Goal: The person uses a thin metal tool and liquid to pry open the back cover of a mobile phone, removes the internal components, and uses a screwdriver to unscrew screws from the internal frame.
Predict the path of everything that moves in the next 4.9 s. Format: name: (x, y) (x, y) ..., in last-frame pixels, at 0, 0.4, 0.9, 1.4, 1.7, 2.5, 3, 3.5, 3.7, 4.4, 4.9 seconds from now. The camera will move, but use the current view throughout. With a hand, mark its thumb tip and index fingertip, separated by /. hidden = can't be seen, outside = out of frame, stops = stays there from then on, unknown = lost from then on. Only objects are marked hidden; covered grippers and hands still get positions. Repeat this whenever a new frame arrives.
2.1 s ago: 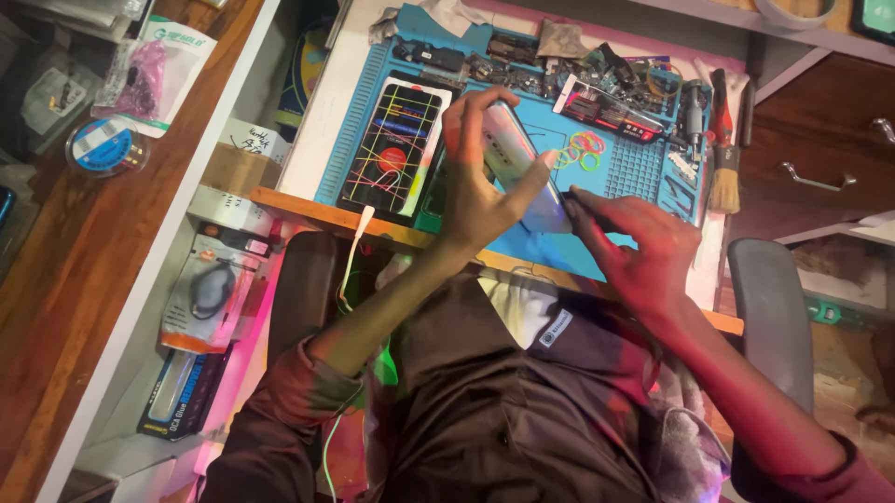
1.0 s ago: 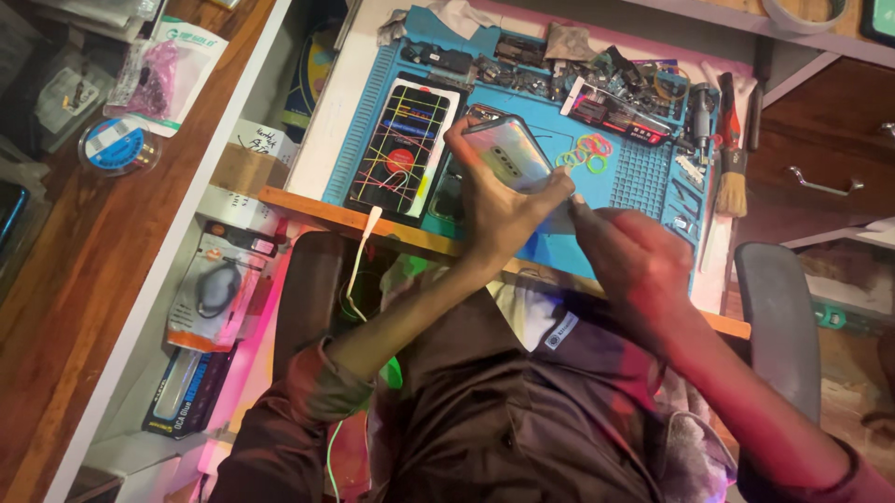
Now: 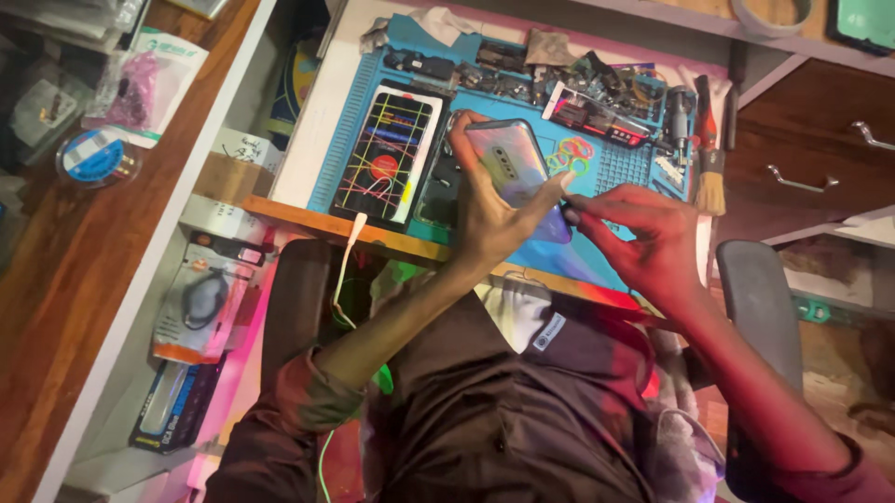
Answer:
iridescent light-blue smartphone: (520, 179) (516, 178) (521, 177) (532, 178) (533, 178) (527, 172) (526, 175) (532, 178) (538, 172) (533, 175) (541, 182)
left hand: (567, 179)/(483, 114) (555, 166)/(490, 121) (565, 176)/(501, 114) (571, 188)/(514, 105) (566, 202)/(512, 86) (565, 169)/(507, 107) (568, 184)/(504, 106) (577, 193)/(521, 98) (569, 200)/(523, 98) (573, 183)/(522, 120) (578, 197)/(544, 140)
right hand: (580, 220)/(575, 199) (597, 229)/(581, 213) (590, 221)/(572, 208) (590, 224)/(577, 205) (588, 221)/(580, 205) (578, 226)/(568, 199) (570, 228)/(571, 204) (567, 233)/(572, 209) (579, 223)/(582, 209) (597, 236)/(579, 217) (612, 247)/(574, 216)

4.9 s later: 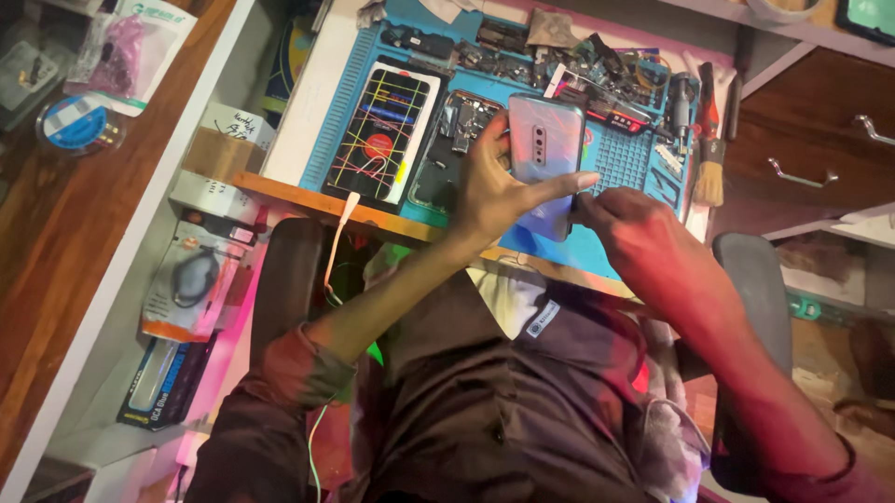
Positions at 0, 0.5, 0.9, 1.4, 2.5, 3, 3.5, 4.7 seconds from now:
iridescent light-blue smartphone: (544, 166) (528, 153) (524, 155) (532, 161) (500, 167) (511, 174) stops
thin dark metal pry tool: (576, 204) (578, 193) (582, 187) (577, 190) (554, 186) stops
clear plastic bottle of liquid: hidden hidden hidden hidden hidden (669, 145) (690, 128) (661, 121)
left hand: (582, 183)/(548, 123) (568, 158)/(526, 115) (564, 159)/(521, 116) (578, 175)/(534, 116) (515, 136)/(532, 112) (527, 139)/(542, 131) (529, 137)/(543, 126) (522, 136)/(548, 121)
right hand: (613, 235)/(576, 203) (584, 222)/(576, 196) (590, 204)/(587, 182) (595, 216)/(577, 198) unknown

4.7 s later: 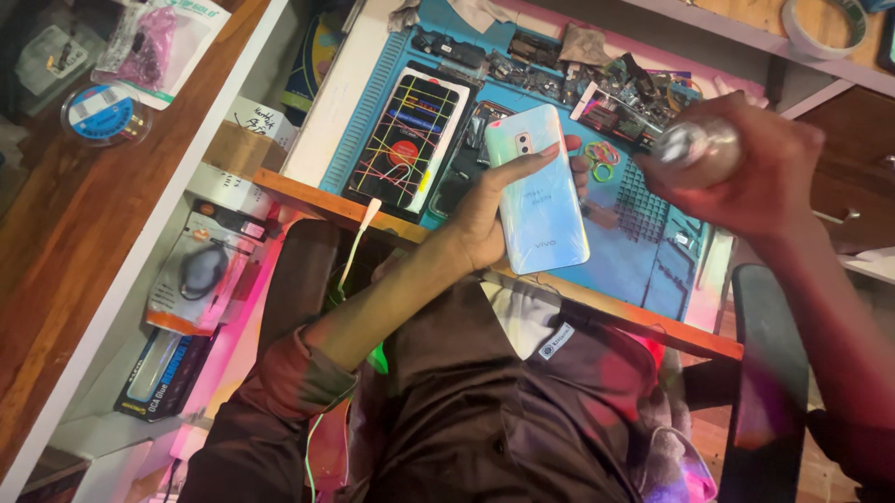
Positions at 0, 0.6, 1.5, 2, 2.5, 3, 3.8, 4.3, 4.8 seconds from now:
iridescent light-blue smartphone: (537, 190) (540, 193) (539, 197) (534, 193) (537, 191) (536, 186) (540, 165) (560, 148) (568, 143)
thin dark metal pry tool: (600, 215) (600, 215) (600, 215) (600, 215) (600, 215) (575, 220) (576, 217) (584, 195) (581, 211)
left hand: (548, 154)/(575, 140) (548, 152)/(577, 146) (554, 159)/(579, 151) (567, 180)/(559, 153) (571, 181)/(553, 134) (588, 189)/(537, 102) (589, 151)/(530, 81) (607, 151)/(542, 67) (606, 157)/(557, 51)
right hand: (641, 162)/(681, 125) (658, 155)/(674, 157) (641, 149)/(680, 121) unknown

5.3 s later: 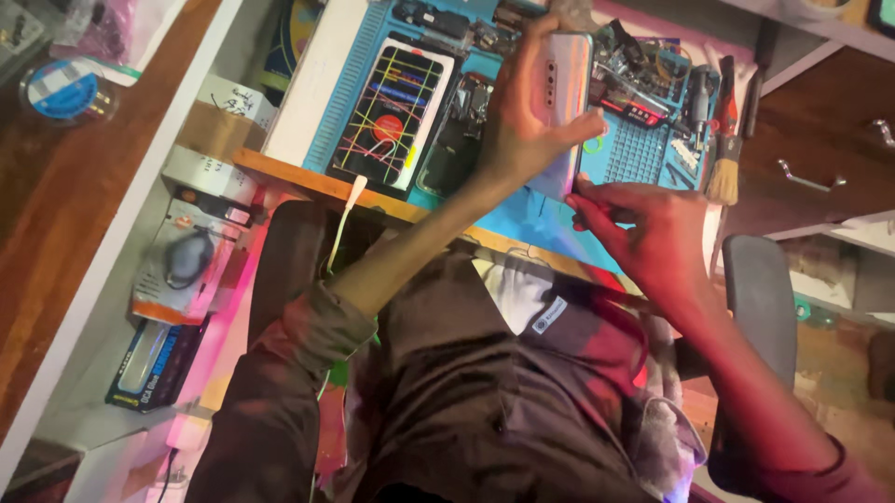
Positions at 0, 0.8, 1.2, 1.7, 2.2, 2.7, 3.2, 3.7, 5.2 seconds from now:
iridescent light-blue smartphone: (562, 115) (562, 116) (552, 113) (542, 121) (536, 119) (528, 115) (528, 120) (521, 126) (532, 102)
thin dark metal pry tool: (578, 189) (577, 192) (577, 187) (566, 197) (565, 205) (566, 197) (572, 195) (565, 196) (587, 169)
left hand: (601, 121)/(557, 15) (596, 149)/(554, 24) (578, 172)/(542, 13) (575, 165)/(516, 16) (571, 150)/(515, 23) (572, 138)/(497, 30) (581, 143)/(481, 43) (572, 145)/(483, 50) (589, 130)/(485, 33)
right hand: (579, 206)/(582, 192) (586, 207)/(579, 190) (585, 203)/(580, 189) (574, 212)/(571, 192) (577, 220)/(574, 206) (570, 216)/(573, 198) (571, 218)/(575, 215) (580, 222)/(575, 202) (592, 192)/(591, 164)

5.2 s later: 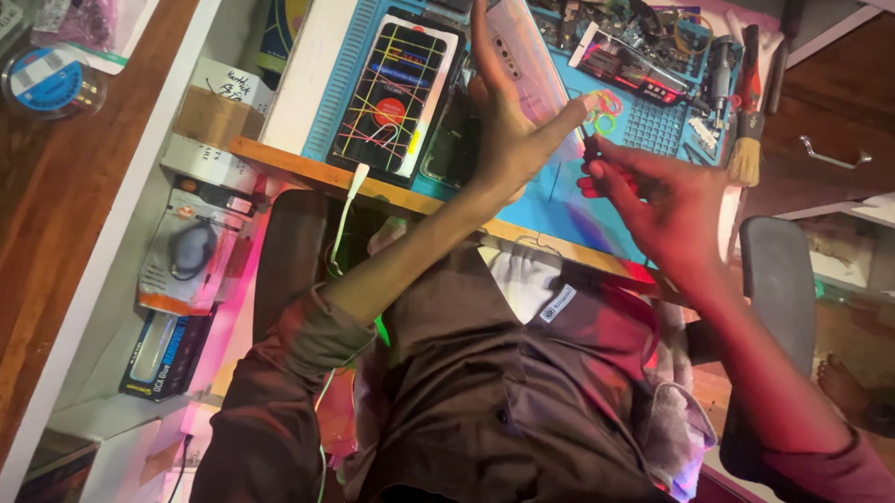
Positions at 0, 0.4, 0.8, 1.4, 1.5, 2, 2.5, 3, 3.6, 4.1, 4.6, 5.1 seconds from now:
iridescent light-blue smartphone: (533, 75) (545, 79) (534, 78) (516, 92) (510, 91) (510, 90) (503, 92) (511, 94) (551, 89) (649, 137) (631, 149) (636, 159)
thin dark metal pry tool: (590, 147) (590, 152) (587, 145) (570, 175) (562, 171) (564, 166) (555, 174) (554, 177) hidden hidden hidden hidden
left hand: (593, 104)/outside (598, 127)/(498, 9) (587, 120)/(487, 2) (559, 114)/(465, 21) (557, 111)/(461, 19) (552, 107)/(454, 20) (540, 112)/(452, 21) (555, 120)/(475, 29) (582, 93)/(498, 35) (623, 200)/(632, 42) (645, 190)/(653, 88) (641, 203)/(666, 102)
right hand: (596, 172)/(595, 141) (593, 169)/(592, 141) (585, 175)/(590, 144) (564, 193)/(569, 176) (562, 196)/(566, 180) (562, 200)/(565, 169) (557, 187)/(559, 179) (551, 182)/(558, 189) (606, 154)/(619, 137) (729, 121)/(708, 119) (690, 121)/(686, 98) (719, 148)/(699, 134)

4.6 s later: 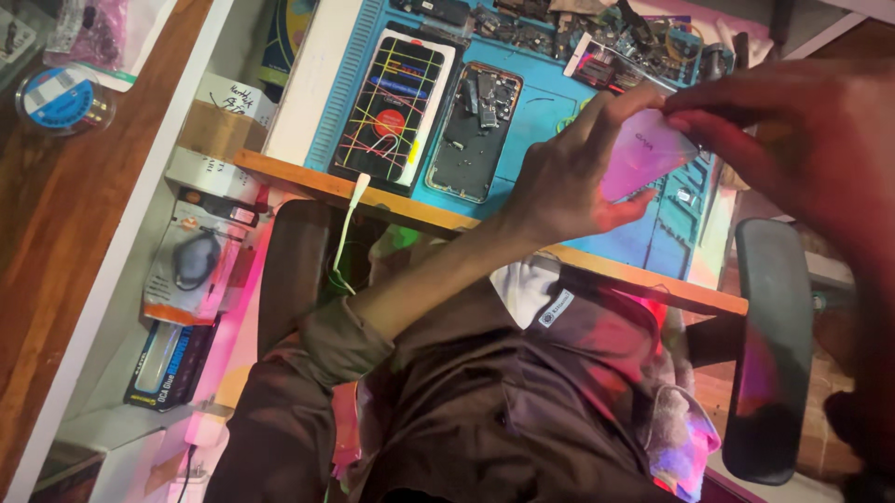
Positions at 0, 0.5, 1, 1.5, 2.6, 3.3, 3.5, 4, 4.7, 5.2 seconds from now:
iridescent light-blue smartphone: (629, 154) (635, 164) (629, 150) (634, 151) (614, 161) (608, 168) (608, 167) (621, 170) stops
left hand: (646, 194)/(649, 93) (642, 206)/(663, 107) (636, 188)/(661, 108) (643, 194)/(689, 116) (637, 189)/(661, 80) (639, 188)/(651, 77) (640, 189)/(650, 75) (648, 199)/(671, 87) (648, 193)/(652, 90) (646, 197)/(655, 92)
right hand: (687, 126)/(682, 102) (718, 150)/(698, 138) (715, 149)/(692, 133) (719, 166)/(695, 150) (677, 166)/(680, 150) (694, 166)/(709, 143) (686, 169)/(704, 150) (680, 171)/(692, 160) (691, 179)/(705, 162) (672, 190)/(691, 182)

